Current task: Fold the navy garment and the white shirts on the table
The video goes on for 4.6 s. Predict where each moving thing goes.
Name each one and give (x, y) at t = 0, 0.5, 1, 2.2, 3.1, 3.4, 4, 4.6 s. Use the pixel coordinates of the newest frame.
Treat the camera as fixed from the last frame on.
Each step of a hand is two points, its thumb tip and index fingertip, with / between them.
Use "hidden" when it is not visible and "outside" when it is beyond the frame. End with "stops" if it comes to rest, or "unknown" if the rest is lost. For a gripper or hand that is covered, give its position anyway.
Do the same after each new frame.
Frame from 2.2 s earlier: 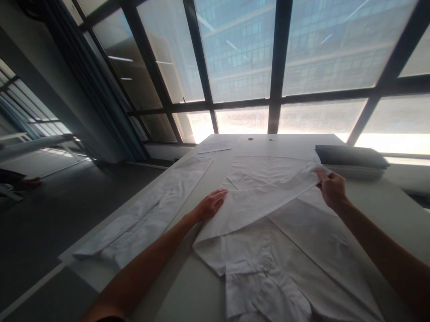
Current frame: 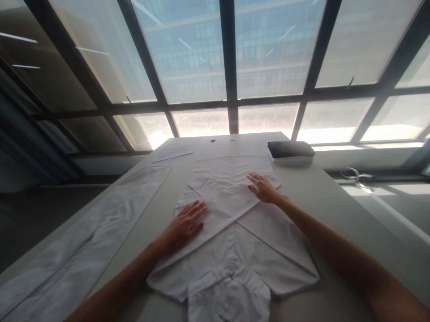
left hand: (201, 222)/(208, 208) (205, 233)/(212, 215) (184, 205)/(187, 203) (205, 237)/(211, 217) (178, 267)/(194, 241) (197, 218)/(206, 202) (223, 224)/(230, 208) (223, 223)/(229, 208)
right hand: (249, 186)/(246, 177) (257, 186)/(258, 177) (264, 177)/(266, 176) (250, 185)/(250, 178) (254, 183)/(254, 175) (253, 182)/(254, 175) (242, 187)/(243, 177) (256, 180)/(258, 171)

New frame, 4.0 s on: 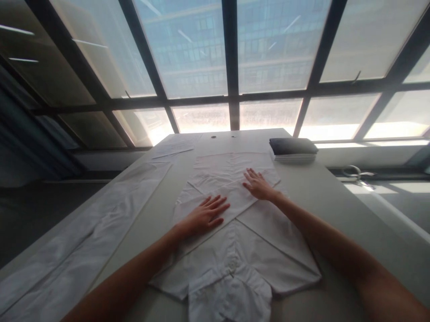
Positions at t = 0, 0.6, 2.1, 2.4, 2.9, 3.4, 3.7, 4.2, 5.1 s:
white long-sleeved shirt: (232, 206) (233, 205) (235, 205) (234, 204) (232, 195) stops
right hand: (243, 184)/(244, 174) (257, 177)/(259, 168) (259, 216)/(259, 200) (259, 210)/(259, 195) (256, 198)/(253, 186) (257, 199)/(253, 187) (262, 226)/(250, 217) (274, 270)/(254, 240) (263, 246)/(261, 250)

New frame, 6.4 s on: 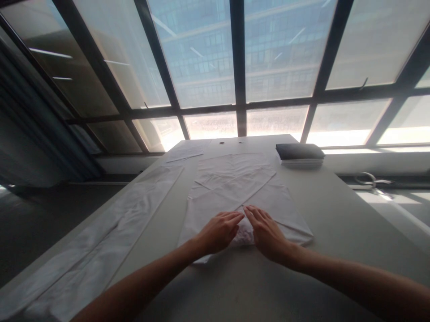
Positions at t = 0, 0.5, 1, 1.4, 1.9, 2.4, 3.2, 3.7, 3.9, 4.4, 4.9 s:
white long-sleeved shirt: (239, 196) (238, 194) (239, 195) (238, 196) (238, 196) (239, 195) (239, 195) (240, 196) (241, 196) (255, 202) (256, 201)
left hand: (238, 227)/(249, 217) (246, 236)/(254, 217) (245, 241)/(248, 219) (233, 256)/(238, 227) (221, 251)/(225, 226) (223, 252)/(234, 233) (223, 252)/(234, 233) (227, 252)/(236, 233) (241, 276)/(247, 245) (228, 197)/(230, 189) (206, 184)/(207, 179)
right hand: (259, 227)/(243, 208) (251, 232)/(239, 209) (247, 235)/(250, 213) (249, 235)/(252, 213) (264, 226)/(260, 212) (252, 250)/(242, 226) (268, 231)/(255, 216) (260, 245)/(258, 249) (271, 238)/(271, 246) (327, 220)/(317, 221) (298, 217)/(305, 205)

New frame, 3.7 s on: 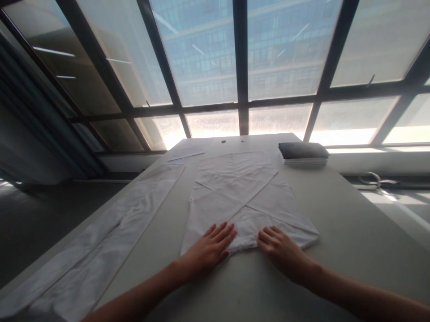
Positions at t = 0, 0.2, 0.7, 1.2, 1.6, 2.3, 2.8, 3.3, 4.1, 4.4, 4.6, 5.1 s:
white long-sleeved shirt: (242, 196) (244, 196) (258, 201) (258, 200) (249, 202) (241, 208) (242, 207) (239, 207) (244, 211) stops
left hand: (229, 252)/(238, 233) (243, 276)/(249, 245) (230, 196)/(232, 188) (207, 183)/(209, 178) (193, 199)/(193, 191) (185, 227)/(178, 216) (196, 211)/(196, 201) (195, 211)/(195, 201) (193, 220)/(197, 208) (179, 238)/(187, 223) (169, 269)/(182, 235) (152, 259)/(176, 240)
right hand: (262, 245)/(261, 249) (273, 238)/(274, 246) (332, 221)/(321, 222) (301, 217)/(308, 205) (295, 204)/(294, 191) (291, 193)/(290, 183) (295, 185)/(296, 180) (320, 175)/(317, 174) (294, 195)/(288, 186) (308, 228)/(297, 214) (319, 255)/(305, 234) (332, 254)/(312, 245)

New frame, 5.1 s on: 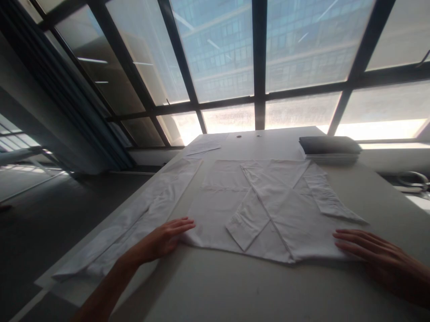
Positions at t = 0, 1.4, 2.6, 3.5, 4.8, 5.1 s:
white long-sleeved shirt: (263, 206) (265, 189) (263, 186) (258, 188) (263, 187) (264, 190)
left hand: (176, 241)/(196, 227) (199, 181)/(196, 186) (274, 203)/(281, 193) (278, 208)/(280, 193) (261, 208)/(269, 196) (263, 218)/(271, 202)
right hand: (361, 258)/(337, 246) (338, 191)/(341, 197) (288, 192)/(282, 175) (320, 189)/(329, 179) (272, 201)/(265, 190) (276, 208)/(268, 195)

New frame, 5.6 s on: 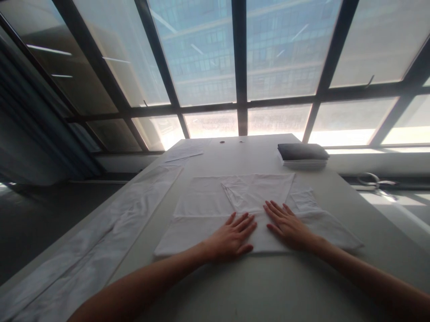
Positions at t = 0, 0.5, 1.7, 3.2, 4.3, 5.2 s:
left hand: (254, 249)/(259, 223) (223, 237)/(225, 216) (205, 179)/(203, 177) (185, 216)/(184, 219) (228, 201)/(230, 189) (256, 217)/(259, 202)
right hand: (267, 225)/(262, 206) (290, 214)/(285, 200) (285, 177)/(283, 173) (306, 204)/(301, 205) (250, 207)/(248, 193) (262, 197)/(264, 186)

